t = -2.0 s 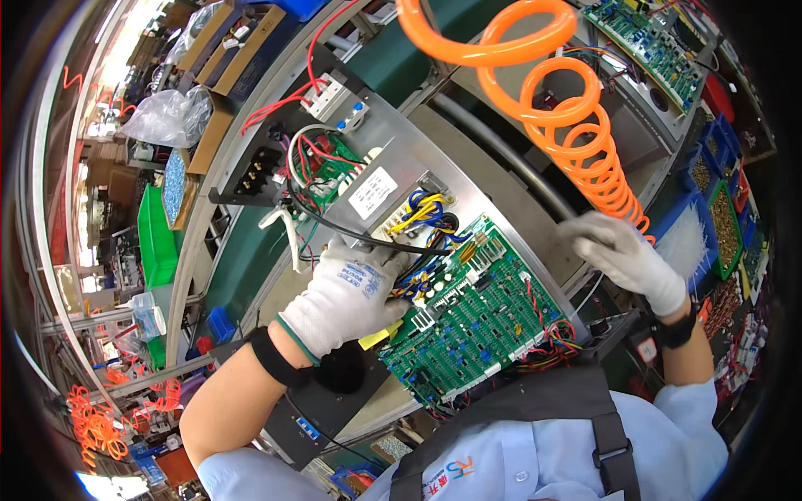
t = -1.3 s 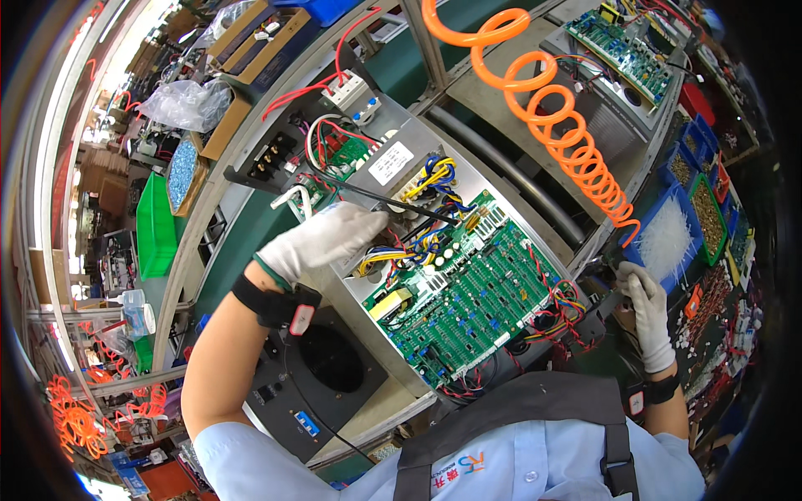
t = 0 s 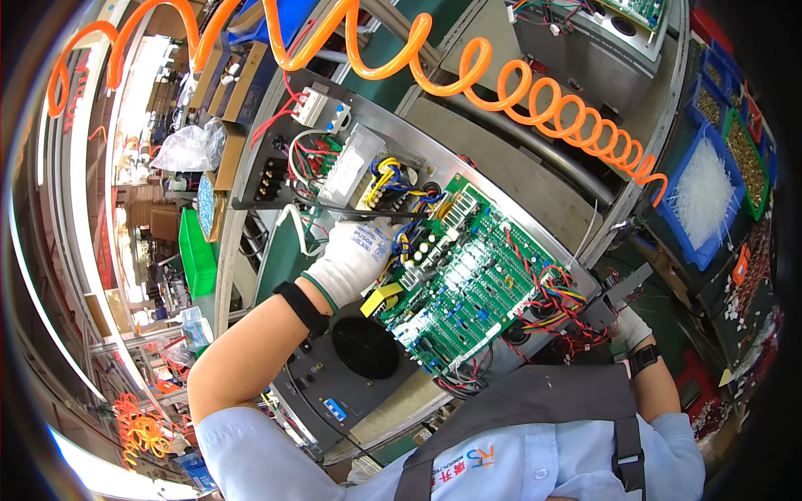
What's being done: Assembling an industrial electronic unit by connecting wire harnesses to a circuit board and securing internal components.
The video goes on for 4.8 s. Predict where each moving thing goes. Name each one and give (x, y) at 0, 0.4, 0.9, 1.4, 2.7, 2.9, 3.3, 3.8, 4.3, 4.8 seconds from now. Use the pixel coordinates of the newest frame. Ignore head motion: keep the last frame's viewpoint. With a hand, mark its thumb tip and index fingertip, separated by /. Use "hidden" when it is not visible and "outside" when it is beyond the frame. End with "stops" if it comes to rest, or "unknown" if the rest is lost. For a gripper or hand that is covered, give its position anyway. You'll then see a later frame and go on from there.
gray front control panel: (601, 307) (625, 309) (619, 380) (561, 383) (546, 365) (546, 365) (546, 365) (546, 365) (546, 365) (537, 381)
red and black twisted transformer lead: hidden hidden (328, 205) (297, 179) (285, 271) (284, 272) (326, 231) (326, 201) (320, 197) (312, 194)
left hand: (385, 240)/(390, 229) (363, 242)/(367, 233) (283, 203)/(290, 193) (231, 181)/(231, 165) (243, 277)/(232, 269) (246, 274)/(239, 258) (227, 212)/(235, 198) (312, 221)/(316, 201) (303, 212)/(304, 209) (266, 204)/(269, 198)
right hand: (590, 322)/(586, 310) (625, 335)/(623, 321) (632, 421)/(630, 411) (564, 418)/(560, 407) (641, 443)/(612, 410) (289, 267)/(285, 228) (314, 210)/(323, 199) (339, 197)/(343, 184) (322, 244)/(299, 219) (629, 366)/(580, 343)

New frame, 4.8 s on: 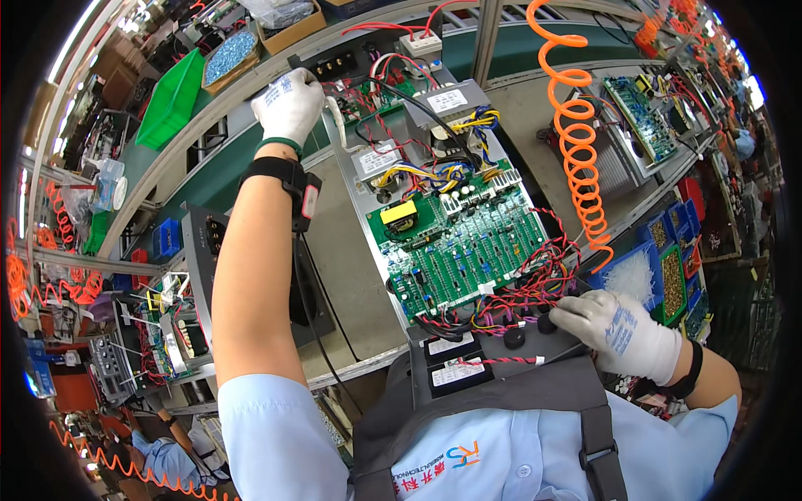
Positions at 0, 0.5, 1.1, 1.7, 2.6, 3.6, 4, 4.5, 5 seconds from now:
gray front control panel: (499, 353) (494, 339) (487, 286) stops
red and black twisted transformer lead: (355, 106) (361, 87) (366, 119) (391, 149) (321, 137) (345, 109) (377, 135) (398, 138) (408, 133)
left hand: (312, 83)/(312, 83) (328, 77)/(336, 87) (335, 78)/(348, 92) (349, 145)/(355, 142) (283, 114)/(297, 123) (311, 98)/(318, 99) (285, 162)/(296, 160) (311, 214)/(327, 213) (314, 224)/(330, 221)
right hand: (587, 347)/(559, 314) (592, 329)/(557, 306) (351, 88)/(344, 83) (365, 113)/(369, 113) (324, 127)/(325, 120) (335, 109)/(323, 95) (358, 104)/(361, 101) (367, 115)/(372, 109) (366, 113)/(371, 108)

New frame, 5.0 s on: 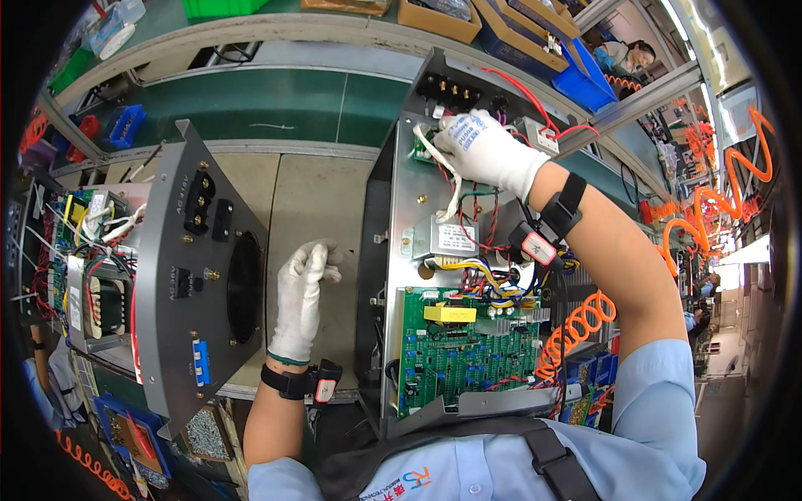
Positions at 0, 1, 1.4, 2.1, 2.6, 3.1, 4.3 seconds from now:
gray front control panel: (489, 405) (475, 422) (470, 466) (439, 454) (433, 447) (452, 460) (452, 460)
red and black twisted transformer lead: (457, 200) (477, 207) stops
multicolored wire harness with white connectors: (516, 382) (516, 382) (516, 382) (516, 382) (515, 409) (490, 426) (503, 417)
left hand: (321, 244)/(334, 245) (405, 444)/(399, 412) outside (345, 481)/(360, 486) (361, 486)/(370, 486) (467, 427)/(480, 403) (453, 454)/(460, 429)
right hand: (442, 159)/(449, 156) (557, 440)/(558, 392) (551, 461)/(551, 449) (564, 452)/(567, 428) (544, 402)/(519, 380) (499, 443)/(502, 417) (528, 410)/(516, 398)

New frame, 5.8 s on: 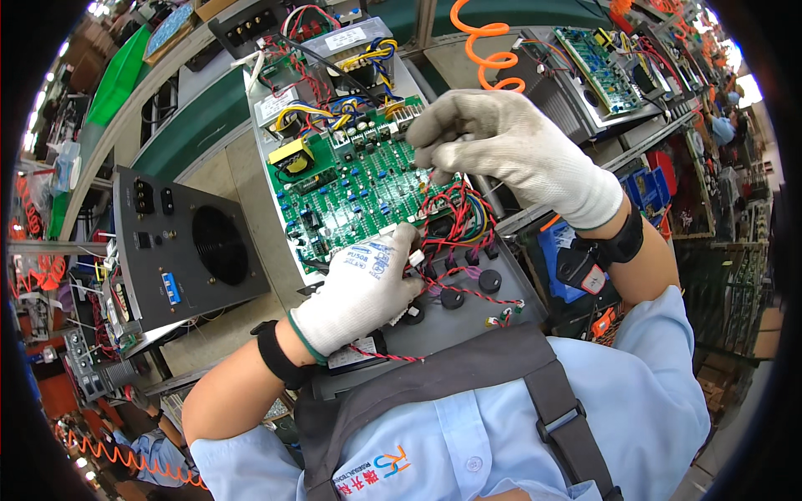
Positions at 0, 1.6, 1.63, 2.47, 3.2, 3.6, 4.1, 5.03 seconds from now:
multicolored wire harness with white connectors: (445, 225) (388, 267) (386, 265) (370, 260) (384, 274) (399, 290) (392, 291) (383, 274)
left hand: (412, 280)/(411, 233) (323, 219)/(346, 238) (324, 220)/(346, 237) (349, 183)/(369, 193) (372, 271)/(357, 216) (398, 366)/(440, 341) (397, 366)/(427, 344) (366, 250)/(369, 227)
right hand: (435, 159)/(417, 145) (424, 254)/(433, 246) (430, 249)/(439, 242) (405, 265)/(407, 250) (484, 361)/(436, 360) (400, 273)/(399, 262) (421, 287)/(420, 280) (378, 252)/(357, 218)

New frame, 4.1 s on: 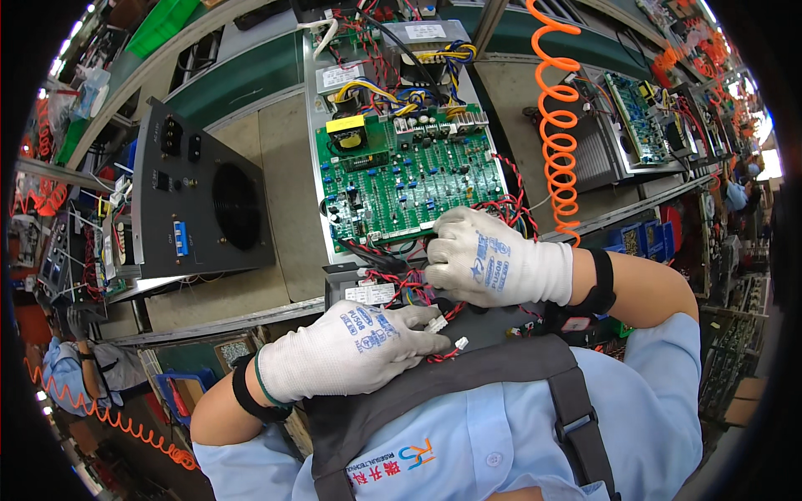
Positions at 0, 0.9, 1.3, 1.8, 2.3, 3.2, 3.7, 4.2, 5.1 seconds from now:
multicolored wire harness with white connectors: (424, 286) (430, 266) (428, 256) (459, 261) (456, 257) (449, 259) (431, 259) (441, 252) (450, 250)
left hand: (416, 362)/(448, 344) (419, 239)/(421, 218) (408, 218)/(411, 219) (429, 354)/(449, 335) (400, 240)/(414, 249) (427, 254)/(434, 236) (373, 267)/(381, 255) (338, 291)/(347, 260) (346, 337)/(355, 300)
right hand: (448, 288)/(449, 280) (417, 245)/(402, 207) (420, 228)/(409, 211) (469, 221)/(467, 214) (457, 222)/(448, 213) (457, 241)/(450, 212) (451, 234)/(443, 219) (444, 229)/(436, 221) (437, 221)/(434, 209)

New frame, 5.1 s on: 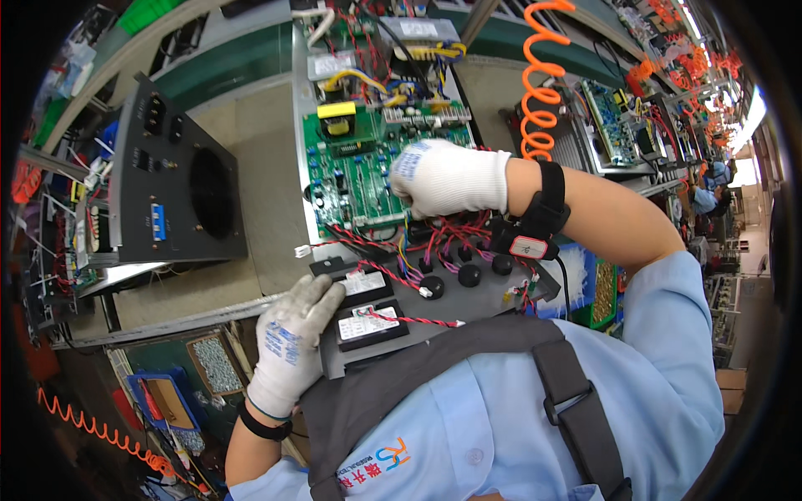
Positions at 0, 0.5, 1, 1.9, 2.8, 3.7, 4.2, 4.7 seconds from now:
multicolored wire harness with white connectors: (432, 238) (438, 241) (421, 228) (365, 254) (361, 254) (427, 226) (412, 244) (400, 239)
left hand: (329, 326)/(338, 287) (331, 325)/(348, 286) (287, 267)/(273, 207) (328, 277)/(342, 248) (328, 277)/(350, 247) (321, 278)/(340, 249) (364, 295)/(374, 277) (319, 214)/(325, 197)
right hand: (419, 210)/(415, 199) (433, 219)/(435, 208) (414, 195)/(409, 187) (361, 235)/(360, 226) (373, 241)/(369, 232) (469, 158)/(448, 145) (437, 247)/(437, 238) (393, 173)/(380, 170)

